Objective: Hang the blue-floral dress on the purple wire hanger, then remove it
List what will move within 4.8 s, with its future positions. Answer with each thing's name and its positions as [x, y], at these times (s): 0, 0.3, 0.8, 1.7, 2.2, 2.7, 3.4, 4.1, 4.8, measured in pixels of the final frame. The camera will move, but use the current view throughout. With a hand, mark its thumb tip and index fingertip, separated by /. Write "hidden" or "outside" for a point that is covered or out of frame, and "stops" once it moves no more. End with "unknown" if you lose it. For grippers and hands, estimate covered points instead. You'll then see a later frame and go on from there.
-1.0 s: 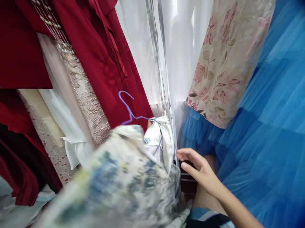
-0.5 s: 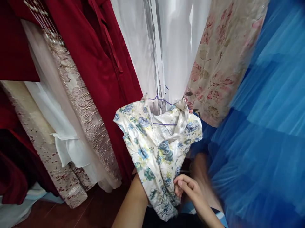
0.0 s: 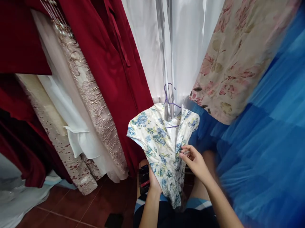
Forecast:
blue-floral white dress: [164, 149] [166, 148] [168, 149] [170, 144] [170, 147] [169, 134] [179, 164] [186, 142] [172, 138]
left hand: [162, 156]/[159, 150] [169, 165]/[163, 155] unknown
right hand: [179, 155]/[180, 151] [172, 155]/[174, 159] [177, 158]/[181, 164] [176, 120]/[177, 127] [171, 117]/[172, 122] [173, 131]/[177, 135] [176, 147]/[175, 148] [187, 106]/[188, 109] [182, 110]/[182, 115]

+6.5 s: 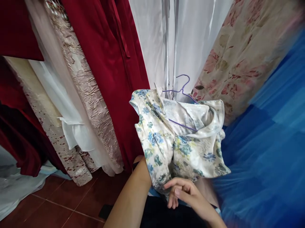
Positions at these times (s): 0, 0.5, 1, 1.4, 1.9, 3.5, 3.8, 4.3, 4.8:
blue-floral white dress: hidden hidden [169, 141] [169, 147] [172, 142] [173, 134] [182, 142] [183, 151] [191, 160]
right hand: [174, 189]/[164, 188] [177, 175]/[171, 177] unknown

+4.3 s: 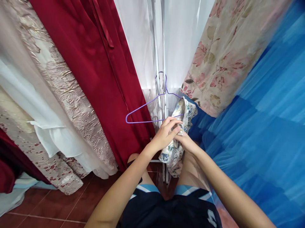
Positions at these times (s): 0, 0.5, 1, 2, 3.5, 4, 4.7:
blue-floral white dress: [177, 144] [185, 152] [183, 155] [160, 138] [173, 134] [168, 139] [176, 132]
purple wire hanger: [163, 105] [163, 105] [163, 105] [163, 105] [163, 105] [163, 105] [176, 89]
left hand: [178, 127]/[182, 124] [175, 140]/[182, 138] [163, 145]/[160, 147] [131, 116]/[132, 114] [143, 104]/[143, 101] [144, 103]/[146, 104] [153, 94]/[153, 95]
right hand: [171, 135]/[167, 128] [180, 146]/[180, 146] [194, 138]/[197, 142] [179, 122]/[179, 124] [201, 99]/[197, 103] unknown

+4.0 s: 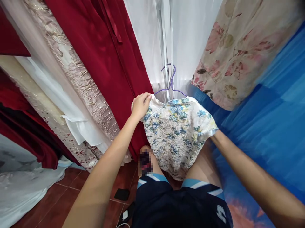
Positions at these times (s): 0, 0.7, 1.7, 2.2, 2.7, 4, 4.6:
blue-floral white dress: [175, 133] [183, 126] [171, 135] [166, 140] [164, 139] [169, 133] [166, 122]
purple wire hanger: [171, 93] [181, 80] hidden hidden [161, 93] stops
left hand: [151, 97]/[153, 98] [159, 88]/[160, 89] unknown

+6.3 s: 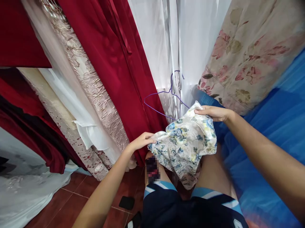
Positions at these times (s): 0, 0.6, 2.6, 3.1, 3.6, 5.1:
blue-floral white dress: [186, 144] [175, 134] hidden hidden [184, 139] [183, 139]
purple wire hanger: [169, 103] [169, 103] hidden hidden [183, 102] [183, 102]
left hand: [156, 143]/[158, 144] [144, 117]/[144, 120] unknown
right hand: [194, 113]/[192, 115] [183, 102]/[183, 105] [210, 206]/[191, 195] [194, 186]/[184, 184] [188, 148]/[190, 143] [182, 146]/[184, 150]

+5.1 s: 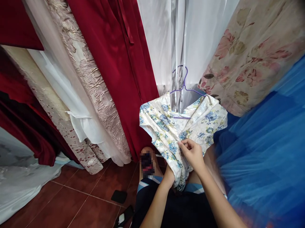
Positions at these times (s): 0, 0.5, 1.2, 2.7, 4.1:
blue-floral white dress: [180, 136] [182, 136] [180, 132] [180, 122] [201, 152]
left hand: [175, 157]/[175, 151] [177, 159]/[174, 153] [184, 155]/[187, 157] [145, 94]/[147, 96] [196, 129]/[200, 138]
right hand: [179, 143]/[181, 147] [184, 154]/[188, 160] [191, 100]/[192, 104] [189, 124]/[188, 126] [205, 137]/[200, 135]

